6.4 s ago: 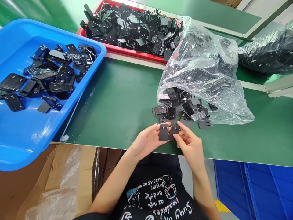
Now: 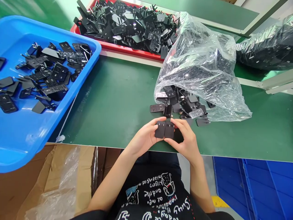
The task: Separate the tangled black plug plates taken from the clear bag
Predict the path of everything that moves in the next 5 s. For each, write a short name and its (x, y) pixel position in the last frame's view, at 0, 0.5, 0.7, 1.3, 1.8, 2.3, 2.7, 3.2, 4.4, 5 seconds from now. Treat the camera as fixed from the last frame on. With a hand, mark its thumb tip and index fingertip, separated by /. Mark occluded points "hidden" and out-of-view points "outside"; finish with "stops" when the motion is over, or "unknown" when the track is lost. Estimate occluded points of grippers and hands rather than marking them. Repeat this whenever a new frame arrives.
black plug plate: (169, 130) (168, 130) (169, 130) (168, 130) (167, 130) (169, 132) (177, 133) (178, 133) (168, 145) (164, 142)
left hand: (159, 125)/(166, 119) (161, 126)/(166, 118) (161, 127)/(166, 118) (158, 125)/(166, 117) (160, 126)/(165, 117) (163, 127)/(164, 117) (163, 128)/(163, 125) (164, 128)/(162, 129) (160, 131)/(162, 121) (163, 131)/(165, 122)
right hand: (166, 137)/(170, 120) (166, 137)/(169, 120) (166, 137)/(170, 119) (165, 138)/(170, 119) (163, 141)/(169, 120) (165, 139)/(172, 122) (171, 140)/(182, 123) (171, 140)/(183, 122) (162, 155)/(168, 133) (159, 153)/(163, 134)

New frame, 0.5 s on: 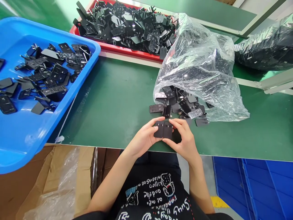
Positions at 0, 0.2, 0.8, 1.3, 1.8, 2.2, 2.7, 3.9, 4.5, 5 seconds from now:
black plug plate: (168, 130) (168, 130) (167, 130) (167, 130) (168, 132) (177, 134) (177, 133) (167, 145) (163, 143) (171, 135)
left hand: (160, 127)/(165, 119) (161, 127)/(165, 119) (157, 125)/(165, 117) (159, 127)/(164, 117) (162, 128)/(163, 117) (162, 128)/(162, 126) (163, 129)/(161, 129) (159, 132)/(161, 121) (162, 131)/(164, 123) (158, 136)/(160, 120)
right hand: (165, 137)/(168, 121) (165, 137)/(169, 120) (164, 138)/(169, 120) (162, 141)/(168, 121) (164, 139)/(171, 122) (170, 140)/(181, 123) (170, 141)/(181, 123) (161, 155)/(167, 134) (158, 154)/(163, 135) (167, 144)/(173, 125)

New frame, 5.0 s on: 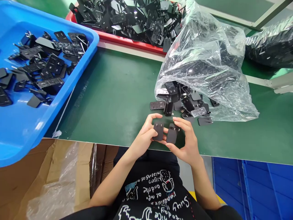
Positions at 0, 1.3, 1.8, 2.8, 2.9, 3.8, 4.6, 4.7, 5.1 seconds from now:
black plug plate: hidden hidden hidden (190, 125) (188, 123) (183, 129) (181, 126) (181, 127) (169, 126)
left hand: (159, 134)/(161, 118) (160, 134)/(164, 118) (157, 131)/(161, 118) (139, 110)/(145, 107) (149, 116)/(153, 113) (150, 117)/(160, 116) (154, 124)/(158, 123) (158, 128)/(164, 123) (152, 126)/(167, 120)
right hand: (167, 143)/(175, 124) (164, 140)/(169, 122) (187, 129)/(187, 120) (184, 123)/(189, 114) (183, 121)/(188, 112) (184, 133)/(180, 122) (183, 130)/(182, 124) (184, 130)/(183, 126) (168, 132)/(172, 120)

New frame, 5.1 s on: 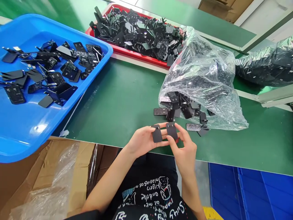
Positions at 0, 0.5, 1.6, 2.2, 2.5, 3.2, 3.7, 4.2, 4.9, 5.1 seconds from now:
black plug plate: (172, 131) (169, 137) (167, 137) (167, 134) (167, 134) (166, 135) stops
left hand: (157, 129)/(170, 125) (158, 125)/(173, 130) (157, 122)/(171, 124) (153, 120)/(170, 123) (156, 123)/(171, 123) (156, 123)/(171, 123) stops
right hand: (170, 136)/(174, 125) (168, 144)/(173, 128) (159, 146)/(171, 128) (157, 142)/(163, 128) (157, 142)/(160, 129) (168, 152)/(164, 138) (171, 149)/(169, 136) (163, 145)/(171, 126) (161, 144)/(167, 126) (161, 145)/(167, 126)

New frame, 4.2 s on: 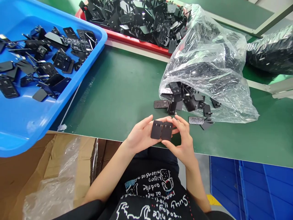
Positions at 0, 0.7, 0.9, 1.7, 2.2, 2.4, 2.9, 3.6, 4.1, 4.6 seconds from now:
black plug plate: (157, 130) (156, 129) (156, 129) (159, 134) (207, 126) (153, 138) (142, 125) (85, 112) (80, 103) (77, 97)
black plug plate: (167, 131) (166, 130) (166, 130) (182, 127) (195, 125) (179, 120) (147, 108) hidden hidden hidden
black plug plate: hidden hidden hidden hidden hidden hidden (194, 124) (194, 127) (193, 130) (191, 130)
left hand: (155, 115)/(173, 117) (154, 114)/(172, 116) (154, 114)/(172, 116) (152, 114)/(172, 121) (154, 112)/(171, 114) (154, 113)/(170, 115) (132, 106)/(141, 97) (153, 113)/(162, 112) (71, 99)/(76, 91) (70, 98)/(70, 84)
right hand: (163, 139)/(172, 119) (161, 138)/(168, 119) (161, 138)/(167, 120) (150, 136)/(151, 122) (208, 127)/(191, 105) (152, 134)/(151, 116) (189, 131)/(192, 121) (190, 124)/(190, 118) (192, 126)/(189, 121) (190, 127)/(187, 122)

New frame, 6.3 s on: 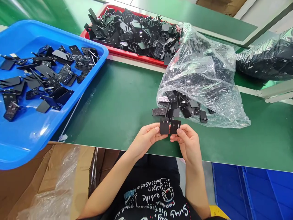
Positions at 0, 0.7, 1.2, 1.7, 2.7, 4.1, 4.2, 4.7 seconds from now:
black plug plate: (175, 126) (177, 129) (176, 130) (178, 131) (167, 131) (161, 125) stops
black plug plate: (203, 116) (203, 116) (203, 116) (203, 116) (203, 116) hidden hidden (209, 133)
left hand: (162, 127)/(170, 125) (164, 128)/(172, 128) (163, 130)/(171, 130) (148, 23)/(158, 34) (165, 126)/(164, 138) (158, 119)/(163, 124) (158, 119)/(163, 124) (159, 121)/(163, 126)
right hand: (177, 129)/(177, 131) (181, 128)/(178, 134) (180, 129)/(178, 135) (183, 129)/(181, 136) (173, 131)/(168, 137) (205, 121)/(206, 115) (204, 121)/(203, 116) (201, 128)/(209, 126)

